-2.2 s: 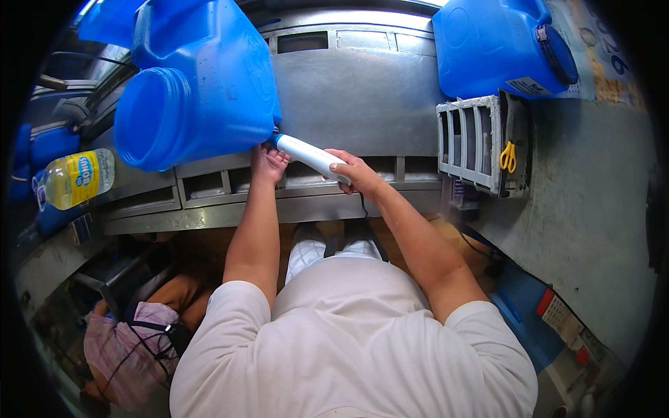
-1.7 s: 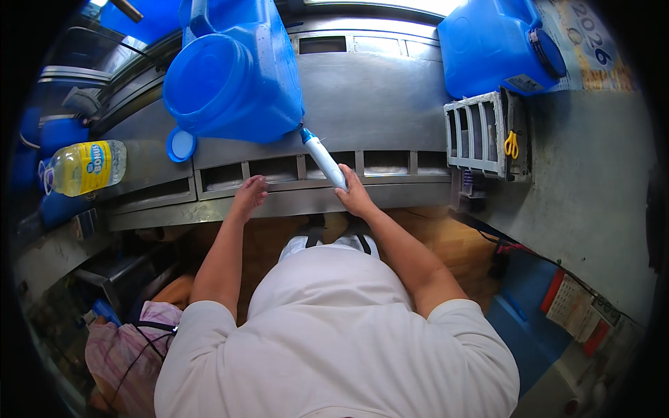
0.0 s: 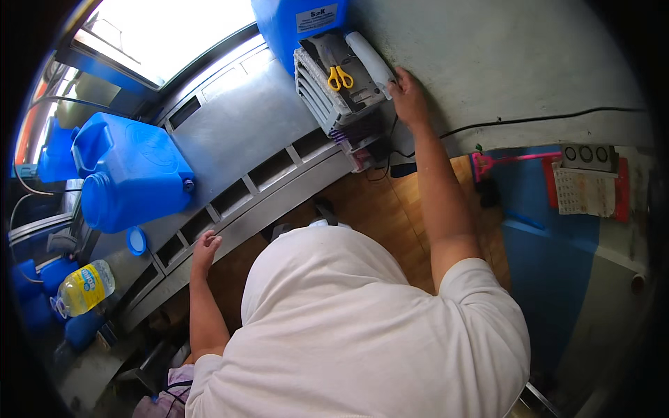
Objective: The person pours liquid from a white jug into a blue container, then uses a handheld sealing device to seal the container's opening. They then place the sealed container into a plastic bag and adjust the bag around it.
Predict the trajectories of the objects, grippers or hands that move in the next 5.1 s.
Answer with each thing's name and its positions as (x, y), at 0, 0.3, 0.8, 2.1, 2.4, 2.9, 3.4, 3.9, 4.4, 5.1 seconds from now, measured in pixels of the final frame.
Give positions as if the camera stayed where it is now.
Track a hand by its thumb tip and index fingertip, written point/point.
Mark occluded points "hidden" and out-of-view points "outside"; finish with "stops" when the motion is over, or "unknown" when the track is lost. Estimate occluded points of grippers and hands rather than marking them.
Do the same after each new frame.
white heat gun with blue nozzle: (372, 63) (373, 64) (373, 64) (373, 64) (373, 64) (369, 58) (390, 60) (306, 45) (191, 77) (100, 118)
purple plastic shrink seal: hidden hidden hidden (362, 135) (348, 147) (283, 145) (56, 222) (64, 133) (67, 135) (74, 133)
left hand: (218, 239)/(213, 233) (231, 247)/(223, 237) (237, 245)/(229, 235) (296, 184)/(287, 159) (347, 155)/(341, 132) (279, 147)/(282, 137) (61, 224)/(62, 222) (77, 131)/(78, 133) (79, 130)/(80, 129) (83, 129)/(84, 123)
right hand: (390, 82)/(396, 66) (367, 132)/(369, 122) (346, 148)/(354, 136) (361, 132)/(363, 128) (348, 139)/(343, 120) (375, 83)/(387, 63) (387, 81)/(401, 74) (309, 82)/(325, 68) (195, 105)/(209, 81) (104, 110)/(110, 107)

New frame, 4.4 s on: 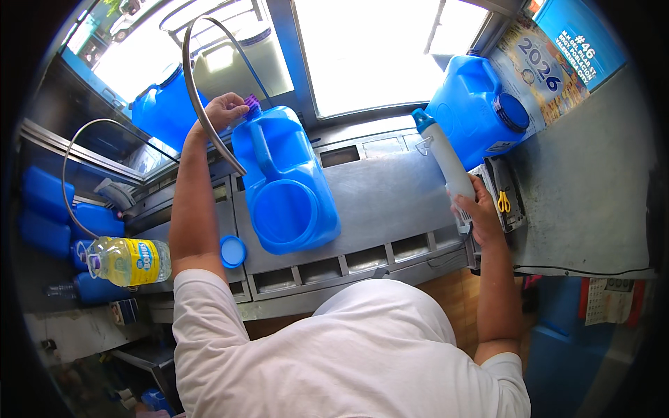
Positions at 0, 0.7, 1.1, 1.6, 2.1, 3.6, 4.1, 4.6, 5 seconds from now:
white heat gun with blue nozzle: (448, 164) (334, 127) (315, 107) (314, 109) (315, 110) (315, 106) (316, 106) (300, 105) (310, 98)
left hand: (249, 107)/(246, 106) (250, 109)/(249, 102) (252, 110)/(251, 102) (253, 107)/(252, 103) (252, 111)/(249, 103) (251, 105)/(250, 96) (255, 106)/(249, 98) (234, 92)/(246, 95) (255, 104)/(248, 100)
right hand: (458, 196)/(457, 176) (373, 134)/(349, 125) (335, 112)/(332, 104) (335, 115)/(332, 105) (335, 115)/(333, 105) (334, 113)/(335, 98) (337, 115)/(335, 99) (325, 115)/(323, 93) (332, 105)/(330, 83)

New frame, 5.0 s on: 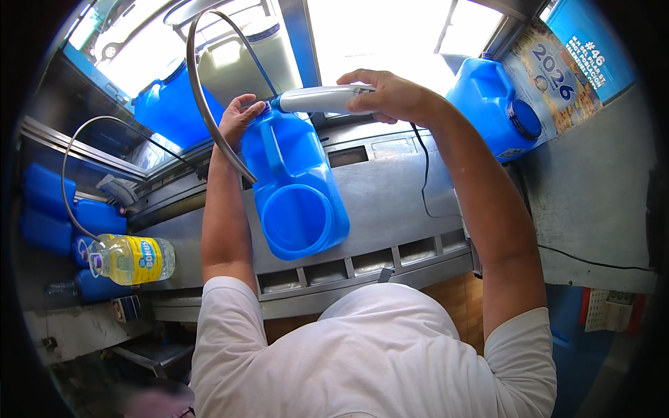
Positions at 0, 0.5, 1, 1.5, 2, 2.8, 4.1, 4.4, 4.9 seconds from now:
white heat gun with blue nozzle: (324, 99) (302, 98) (306, 89) (299, 97) (357, 93) (526, 208) (530, 203) stops
left hand: (263, 102)/(256, 97) (235, 92)/(250, 95) (264, 105)/(253, 97) (220, 94)/(248, 96) (268, 99)/(253, 101) (271, 96)/(242, 109) (340, 233)/(332, 230) (338, 285)/(329, 291) (365, 300)/(358, 300)
right hand: (348, 108)/(344, 84) (328, 106)/(322, 79) (327, 97)/(324, 71) (321, 106)/(315, 77) (394, 109)/(384, 93) (534, 225)/(535, 219) (486, 306)/(486, 306) (511, 298)/(510, 299) (518, 298)/(517, 296)

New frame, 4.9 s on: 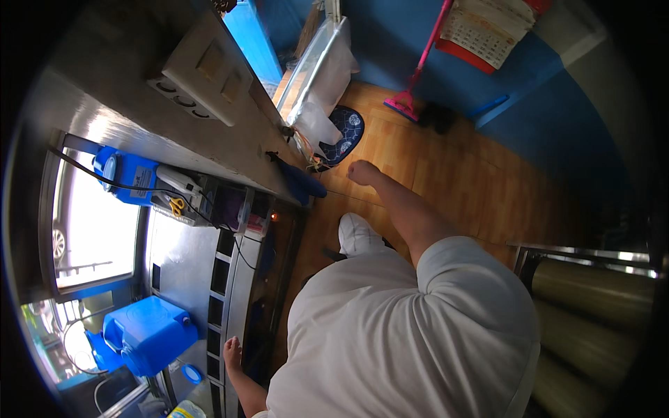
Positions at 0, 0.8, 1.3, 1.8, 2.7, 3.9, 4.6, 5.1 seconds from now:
translucent plastic bag: (317, 120) (314, 111) (353, 267) (373, 313) (330, 270) (310, 213) (318, 187) (315, 173)
aluminium-framed glass door: (303, 52) (303, 52) (301, 15) (294, 16) (304, 36) (390, 5) stops
blue painted door: (251, 42) (251, 42) (251, 42) (251, 42) (251, 42) (248, 22) (239, 39) (212, 72)
left hand: (236, 338)/(238, 340) (316, 184)/(319, 187) (344, 332)/(339, 335) (368, 334)/(369, 335) (277, 275)/(264, 273) (215, 268)/(208, 278) (235, 249)/(231, 260) (244, 253)/(241, 265)
right hand: (348, 176)/(350, 173) (342, 159)/(327, 155) (270, 119)/(266, 121) (276, 106)/(270, 107) (337, 136)/(332, 131) (250, 5)/outside (226, 13)/(229, 7) (177, 70)/(177, 68)

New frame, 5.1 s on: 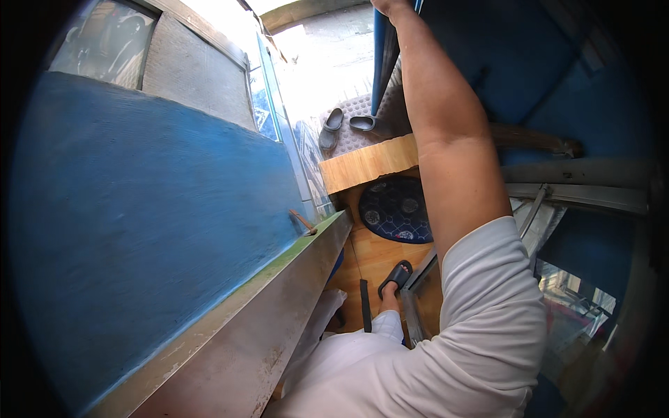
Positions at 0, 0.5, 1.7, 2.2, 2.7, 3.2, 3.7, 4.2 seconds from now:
translucent plastic bag: (317, 324) (295, 340) (235, 394) (182, 397) (162, 397) (152, 364) (138, 329) (131, 327)
aluminium-framed glass door: (580, 287) (580, 287) (452, 399) outside outside outside outside hidden
blue painted door: (385, 52) (349, 23) hidden hidden hidden hidden hidden hidden
left hand: (204, 336)/(199, 325) (202, 323)/(196, 309) (171, 383)/(178, 360) outside/(125, 410) (121, 392)/(119, 375) (133, 373)/(130, 362) (111, 342)/(109, 329) (112, 325)/(102, 310)
right hand: (339, 9)/(347, 2) (363, 176)/(366, 174) (315, 374)/(311, 357) (223, 363)/(227, 353) (169, 390)/(164, 378) (135, 323)/(126, 313) (130, 273)/(125, 262) (119, 304)/(108, 279)

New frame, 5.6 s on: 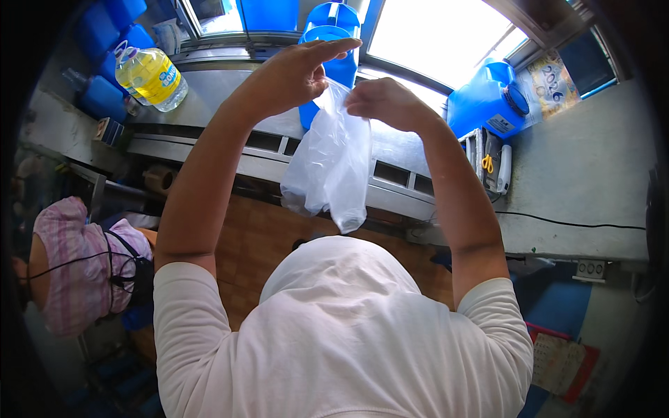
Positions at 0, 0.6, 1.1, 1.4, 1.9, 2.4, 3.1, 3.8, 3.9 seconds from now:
translucent plastic bag: (329, 162) (345, 155) (348, 168) (341, 174) (358, 179) (362, 183) (447, 171) (378, 210) (375, 210)
left hand: (324, 82)/(357, 42) (359, 64)/(372, 34) (318, 95)/(318, 103) (356, 128)/(353, 130) (364, 136)/(361, 137) (376, 143)/(373, 141) (312, 155)/(293, 146) (355, 154)/(356, 157) (365, 152)/(366, 155)
right hand: (349, 111)/(351, 106) (385, 114)/(388, 109) (390, 126)/(394, 128) (380, 125)/(380, 130) (390, 127)/(391, 128) (392, 132)/(390, 130) (553, 127)/(541, 111) (492, 162)/(500, 143) (428, 158)/(433, 128)

